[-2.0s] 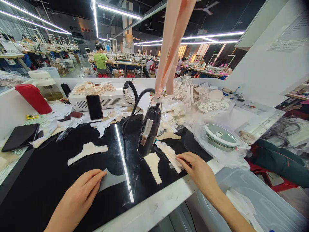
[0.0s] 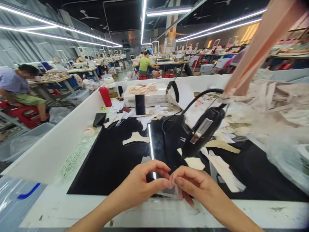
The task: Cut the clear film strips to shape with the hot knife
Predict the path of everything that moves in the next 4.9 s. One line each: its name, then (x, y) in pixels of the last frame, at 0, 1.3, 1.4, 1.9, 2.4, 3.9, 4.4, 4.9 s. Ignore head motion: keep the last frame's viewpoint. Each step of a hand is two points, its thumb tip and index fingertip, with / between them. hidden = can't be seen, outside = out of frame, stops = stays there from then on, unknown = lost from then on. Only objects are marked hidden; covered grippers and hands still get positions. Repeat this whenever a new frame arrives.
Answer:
clear T-shaped film strip: (169, 190) (151, 170) (151, 170) (148, 169) (145, 167) (151, 186) (150, 184) (147, 166)
left hand: (170, 182)/(170, 174) (141, 167)/(134, 177) (140, 166)/(134, 177) (137, 165)/(133, 177) (136, 167)/(133, 172) (140, 183)/(137, 186) (150, 175)/(149, 177) (147, 163)/(146, 167)
right hand: (174, 177)/(171, 189) (163, 169)/(175, 183) (164, 167)/(176, 182) (164, 166)/(174, 183) (162, 171)/(167, 180) (160, 176)/(152, 186) (151, 173)/(151, 178) (156, 166)/(154, 169)

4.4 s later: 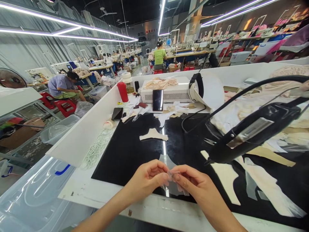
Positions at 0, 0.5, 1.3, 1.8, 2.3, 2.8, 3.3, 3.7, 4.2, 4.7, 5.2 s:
black hot knife: (253, 132) (253, 132) (253, 132) (253, 132) (253, 132) (253, 132) (253, 132) (253, 132) (244, 128) (200, 126) (198, 126)
clear T-shaped film strip: (173, 184) (168, 165) (165, 163) (165, 163) (167, 161) (167, 161) (172, 165) stops
left hand: (171, 175)/(168, 175) (166, 161)/(165, 164) (160, 163)/(160, 161) (160, 162)/(158, 160) (167, 167)/(168, 167) (169, 168)/(169, 167) (169, 167)/(169, 164) (166, 166)/(169, 164) (174, 173)/(171, 171) stops
right hand: (172, 172)/(170, 176) (176, 165)/(173, 168) (173, 165)/(168, 161) (173, 165)/(169, 162) (173, 164)/(169, 161) (173, 164)/(169, 161) (173, 161)/(168, 160) unknown

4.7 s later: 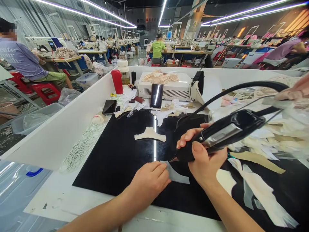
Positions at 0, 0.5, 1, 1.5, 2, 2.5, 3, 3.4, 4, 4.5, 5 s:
black hot knife: (220, 134) (217, 134) (209, 136) (203, 135) (212, 135) (258, 154) (240, 156) (242, 156) (237, 154) (244, 161) (226, 156)
clear T-shaped film strip: (171, 173) (171, 173) (171, 173) (171, 173) (171, 173) (171, 173) (171, 173) (171, 173) (171, 173) (171, 173) (163, 173)
clear T-shaped film strip: (171, 173) (171, 173) (171, 173) (171, 173) (171, 173) (171, 173) (171, 173) (171, 173) (171, 173) (171, 173) (163, 173)
left hand: (170, 179)/(166, 178) (171, 178)/(167, 176) (171, 178)/(166, 177) (170, 178)/(166, 177) (171, 181)/(168, 174) (169, 181)/(170, 175) (177, 186)/(179, 179) (175, 187)/(178, 182) (176, 188)/(179, 182) (175, 187)/(179, 182) (148, 180)/(153, 171)
right hand: (192, 140)/(201, 128) (188, 139)/(198, 128) (185, 139)/(194, 129) (181, 138)/(189, 128) (187, 140)/(196, 128) (225, 158)/(232, 144) (216, 159)/(224, 149) (214, 157)/(229, 150) (213, 156)/(228, 151) (223, 162)/(230, 152) (202, 161)/(217, 147)

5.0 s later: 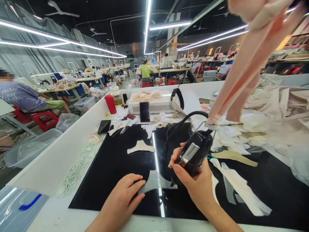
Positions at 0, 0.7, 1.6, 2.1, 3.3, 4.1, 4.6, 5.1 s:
black hot knife: (192, 155) (164, 154) (164, 159) (165, 159) (164, 167) (179, 150) (174, 152) (190, 156)
clear T-shaped film strip: (154, 182) (145, 191) (146, 194) (146, 194) (141, 199) (154, 187) (156, 190) (157, 187)
clear T-shaped film strip: (154, 182) (145, 191) (146, 194) (146, 194) (141, 199) (154, 187) (156, 190) (157, 187)
left hand: (142, 192)/(146, 182) (141, 196)/(142, 192) (141, 195)/(143, 195) (138, 204)/(143, 199) (135, 200)/(139, 196) (145, 197)/(152, 182) (152, 209)/(157, 179) (154, 211)/(158, 177)
right hand: (172, 161)/(183, 148) (145, 167)/(154, 150) (144, 171)/(152, 155) (144, 172)/(153, 155) (145, 182)/(151, 162) (161, 159)/(169, 146) (156, 163)/(163, 148) (170, 165)/(176, 150)

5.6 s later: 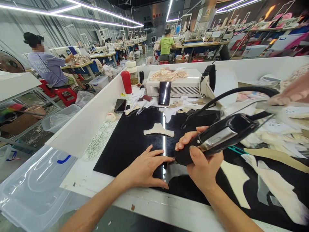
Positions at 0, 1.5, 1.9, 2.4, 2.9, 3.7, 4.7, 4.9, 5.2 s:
black hot knife: (217, 139) (216, 158) (212, 156) (227, 152) (242, 142) (224, 144) (232, 158) (231, 160) (230, 161)
clear T-shaped film strip: (174, 171) (168, 175) (167, 172) (169, 164) (167, 165) (168, 165) (168, 168) stops
clear T-shaped film strip: (174, 171) (168, 175) (167, 172) (169, 164) (167, 165) (168, 165) (168, 168) stops
left hand: (170, 189)/(174, 161) (170, 190)/(174, 162) (165, 189)/(170, 164) (153, 156)/(156, 160) (158, 156)/(163, 156) (169, 190)/(175, 164) (167, 190)/(177, 165) stops
right hand: (188, 144)/(198, 131) (185, 163)/(192, 147) (186, 161)/(192, 144) (205, 153)/(211, 139) (209, 145)/(219, 132) (194, 149)/(205, 135) (198, 166)/(205, 147) (197, 169)/(203, 150) (195, 168)/(202, 151)

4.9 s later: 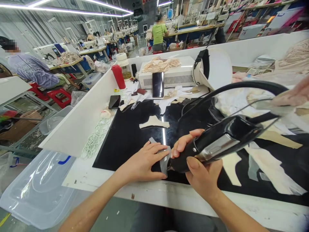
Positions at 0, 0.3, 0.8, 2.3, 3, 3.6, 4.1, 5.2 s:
black hot knife: (217, 143) (217, 144) (231, 140) (216, 128) (211, 137) (209, 146) (229, 125) (226, 126)
clear T-shaped film strip: (164, 159) (164, 159) (164, 158) (166, 156) (165, 157) (164, 160) (171, 154) (171, 152)
clear T-shaped film strip: (164, 159) (164, 159) (164, 158) (166, 156) (165, 157) (164, 160) (171, 154) (171, 152)
left hand: (165, 177)/(173, 155) (165, 179)/(173, 154) (156, 176)/(161, 162) (160, 171)/(166, 163) (162, 178)/(170, 161) (162, 180)/(171, 163) (170, 169)/(177, 153) (168, 168)/(176, 154)
right hand: (186, 155)/(192, 137) (185, 155)/(192, 138) (197, 152)/(203, 133) (187, 139)/(196, 124) (182, 147)/(191, 131) (181, 157)/(187, 138) (200, 132)/(209, 119) (197, 130)/(209, 119)

